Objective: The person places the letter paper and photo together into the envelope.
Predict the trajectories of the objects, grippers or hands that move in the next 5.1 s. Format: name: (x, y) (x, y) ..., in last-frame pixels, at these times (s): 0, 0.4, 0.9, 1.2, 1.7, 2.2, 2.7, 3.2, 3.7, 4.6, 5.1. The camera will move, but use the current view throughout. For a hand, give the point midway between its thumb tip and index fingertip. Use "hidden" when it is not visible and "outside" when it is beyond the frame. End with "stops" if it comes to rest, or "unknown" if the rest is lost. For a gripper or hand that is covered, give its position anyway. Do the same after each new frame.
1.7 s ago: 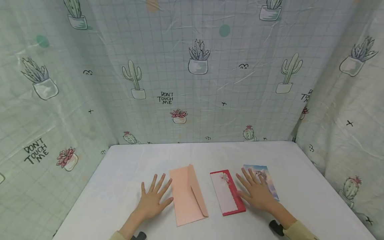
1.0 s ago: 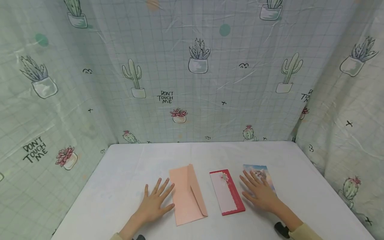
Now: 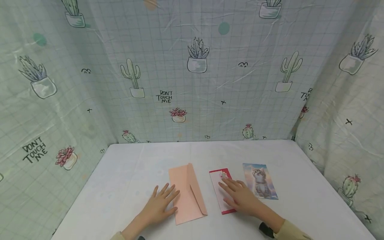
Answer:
right hand: (220, 192) (212, 195) (205, 200) (202, 202) (196, 206) (194, 207) (196, 207) (199, 205) (205, 205) (210, 207) (210, 209)

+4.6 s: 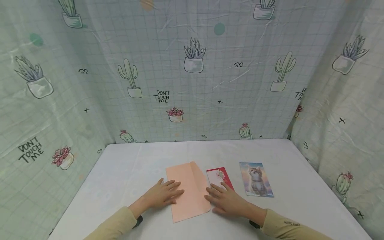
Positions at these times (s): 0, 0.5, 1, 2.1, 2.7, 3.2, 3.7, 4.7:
left hand: (179, 197) (181, 195) (186, 198) (189, 182) stops
right hand: (207, 205) (207, 207) (207, 206) (207, 207) (207, 206) (209, 203) (216, 197) (243, 176)

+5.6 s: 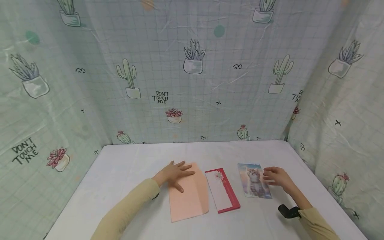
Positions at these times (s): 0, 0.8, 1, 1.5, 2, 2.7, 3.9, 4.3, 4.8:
kitten photo: (254, 181) (254, 181) (254, 181) (255, 181) (254, 180) (254, 180) (237, 177) (227, 177) (217, 187)
right hand: (264, 172) (265, 176) (267, 176) (265, 178) (264, 180) (264, 178) (244, 169) (234, 169) (223, 177)

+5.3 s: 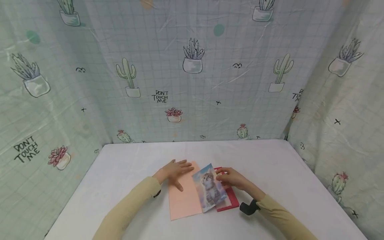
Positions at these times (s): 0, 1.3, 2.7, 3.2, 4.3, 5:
kitten photo: (209, 187) (206, 181) (203, 182) (203, 184) stops
right hand: (215, 177) (212, 174) (199, 192) (197, 194) (196, 194) (194, 195)

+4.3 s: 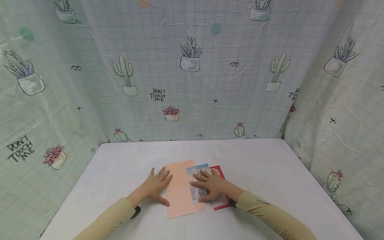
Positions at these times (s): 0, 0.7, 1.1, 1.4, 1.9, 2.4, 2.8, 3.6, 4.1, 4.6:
kitten photo: (200, 183) (200, 185) (199, 187) (199, 186) (199, 188) (194, 185) (192, 184) stops
right hand: (193, 193) (192, 194) (193, 195) (199, 193) (200, 198) (194, 193) (193, 193) (195, 196) (195, 196) (200, 196)

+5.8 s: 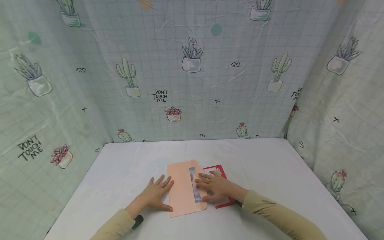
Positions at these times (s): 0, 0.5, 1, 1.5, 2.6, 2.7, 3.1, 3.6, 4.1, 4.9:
right hand: (196, 193) (199, 194) (199, 194) (196, 194) (197, 197) (196, 197) (196, 197) (197, 194) (205, 188) (224, 177)

